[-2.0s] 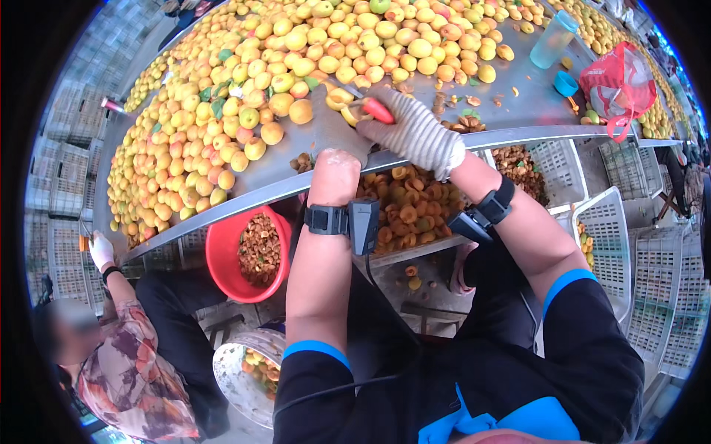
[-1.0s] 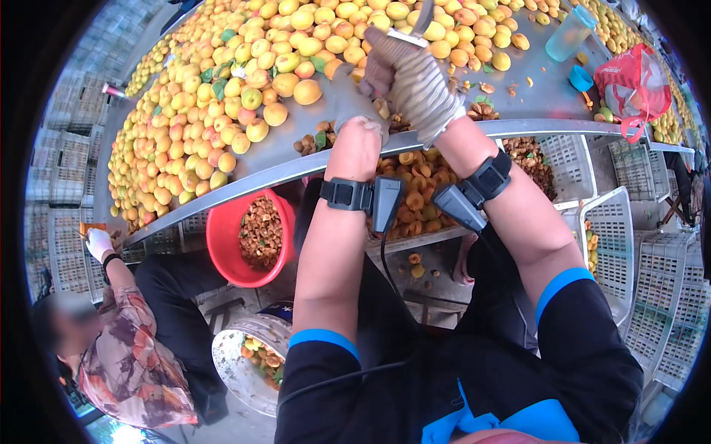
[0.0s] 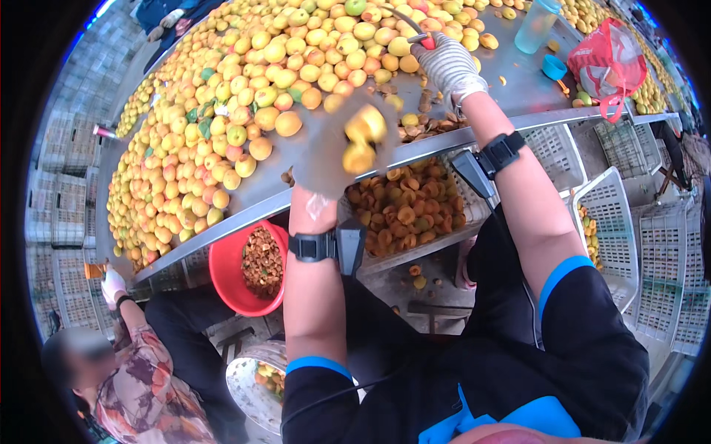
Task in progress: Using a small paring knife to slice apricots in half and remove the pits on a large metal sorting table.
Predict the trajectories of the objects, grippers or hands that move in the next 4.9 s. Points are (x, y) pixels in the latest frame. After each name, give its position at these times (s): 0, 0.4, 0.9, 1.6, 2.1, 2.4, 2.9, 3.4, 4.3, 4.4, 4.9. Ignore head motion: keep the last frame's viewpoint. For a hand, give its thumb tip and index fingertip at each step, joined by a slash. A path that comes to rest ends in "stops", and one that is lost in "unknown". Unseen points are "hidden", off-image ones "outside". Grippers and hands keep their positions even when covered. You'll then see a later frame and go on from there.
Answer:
red-handled paring knife: (420, 36) (395, 66) (372, 51) (357, 90) (360, 88) (361, 93) (361, 101) stops
yellow-orange apricot: hidden hidden (360, 81) (350, 103) (347, 97) (340, 102) (347, 103) (349, 98) (342, 94) hidden hidden
left hand: (380, 117)/(386, 119) (411, 132)/(432, 130) (336, 85)/(345, 89) (334, 91)/(352, 91) (326, 88)/(349, 93) (323, 89)/(340, 88) (300, 85)/(317, 79) (313, 86)/(338, 78) (317, 76)/(332, 81) (339, 75)/(340, 84) (334, 80)/(343, 91)
right hand: (414, 46)/(426, 44) (403, 79)/(401, 62) (351, 72)/(363, 74) (364, 102)/(377, 90) (359, 101)/(376, 99) (363, 92)/(362, 116) (358, 119)/(371, 121) (364, 108)/(383, 119) (360, 117)/(379, 120) (360, 103)/(378, 111) (358, 107)/(375, 112)

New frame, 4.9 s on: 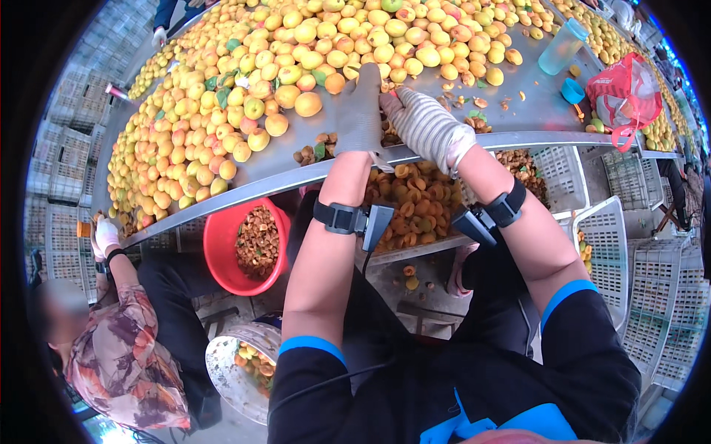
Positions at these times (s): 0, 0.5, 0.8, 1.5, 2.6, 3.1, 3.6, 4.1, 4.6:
red-handled paring knife: (389, 94) (379, 101) (376, 95) (381, 78) (421, 37) (438, 35) (366, 115) (410, 62) (411, 65)
yellow-orange apricot: hidden hidden hidden (360, 90) (399, 93) (396, 95) (358, 103) (415, 200) hidden
round orange apricot: (308, 104) (308, 104) (308, 104) (308, 104) (308, 104) (308, 104) (308, 104) (308, 104) (350, 92)
left hand: (361, 69)/(367, 82) (340, 70)/(353, 79) (331, 69)/(350, 80) (341, 78)/(365, 81) (383, 59)/(398, 66) (378, 74)/(393, 85) (347, 65)/(364, 75) (395, 95)/(397, 85) (363, 99)/(345, 89)
right hand: (382, 98)/(397, 106) (368, 100)/(388, 109) (378, 98)/(392, 128) (362, 98)/(379, 86) (377, 31)/(381, 40) (417, 21)/(417, 47) (381, 84)/(395, 86) (404, 76)/(420, 68) (398, 76)/(412, 72)

